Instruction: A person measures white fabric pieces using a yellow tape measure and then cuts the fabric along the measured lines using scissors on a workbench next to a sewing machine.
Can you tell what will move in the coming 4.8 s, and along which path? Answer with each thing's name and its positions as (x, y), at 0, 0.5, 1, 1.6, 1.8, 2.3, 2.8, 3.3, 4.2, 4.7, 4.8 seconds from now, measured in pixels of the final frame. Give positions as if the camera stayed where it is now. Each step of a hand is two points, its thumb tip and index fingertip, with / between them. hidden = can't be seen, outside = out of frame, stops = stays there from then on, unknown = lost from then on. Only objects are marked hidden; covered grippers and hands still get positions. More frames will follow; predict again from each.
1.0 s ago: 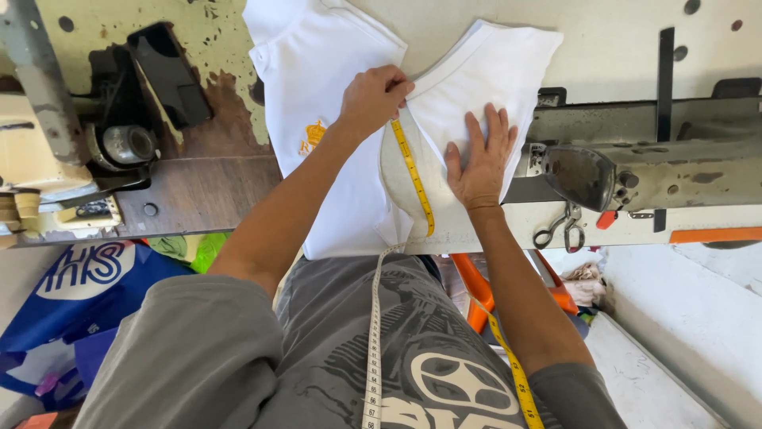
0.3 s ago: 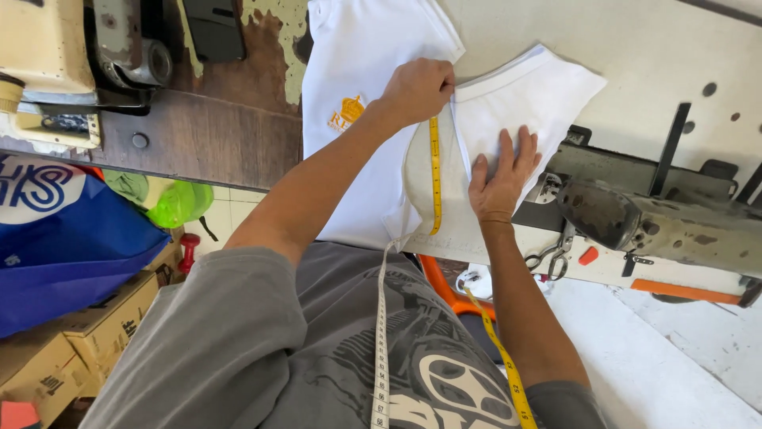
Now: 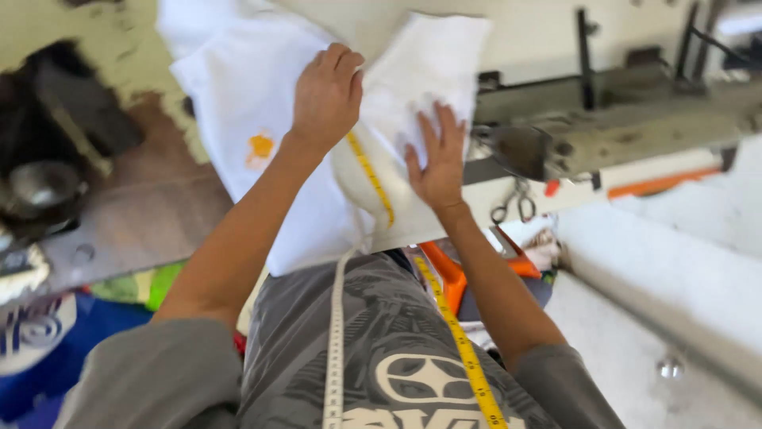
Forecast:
small white fabric piece: (429, 86) (427, 114) (422, 115) (417, 123) (415, 125) (415, 124) (410, 133) (409, 142) (404, 153) stops
metal scissors: (518, 194) (521, 201) (492, 241) (434, 227) (432, 224) (431, 229) (430, 226) (436, 221) (435, 194) (437, 175) (438, 170)
left hand: (360, 79)/(364, 68) (448, 139)/(459, 92) (444, 140)/(445, 91) (442, 145)/(441, 99) (442, 145)/(441, 99) (439, 148)/(440, 103) (436, 160)/(438, 117) (432, 176)/(438, 133) (425, 187)/(434, 146) (427, 144)/(432, 134) (426, 140)/(436, 127)
right hand: (411, 147)/(421, 116) (517, 215)/(530, 201) (471, 257)/(469, 268) (415, 248)/(422, 264) (410, 246)/(417, 259) (410, 250)/(423, 270) (408, 244)/(424, 267) (415, 240)/(431, 264) (408, 216)/(424, 238) (410, 195)/(426, 218) (412, 191)/(431, 213)

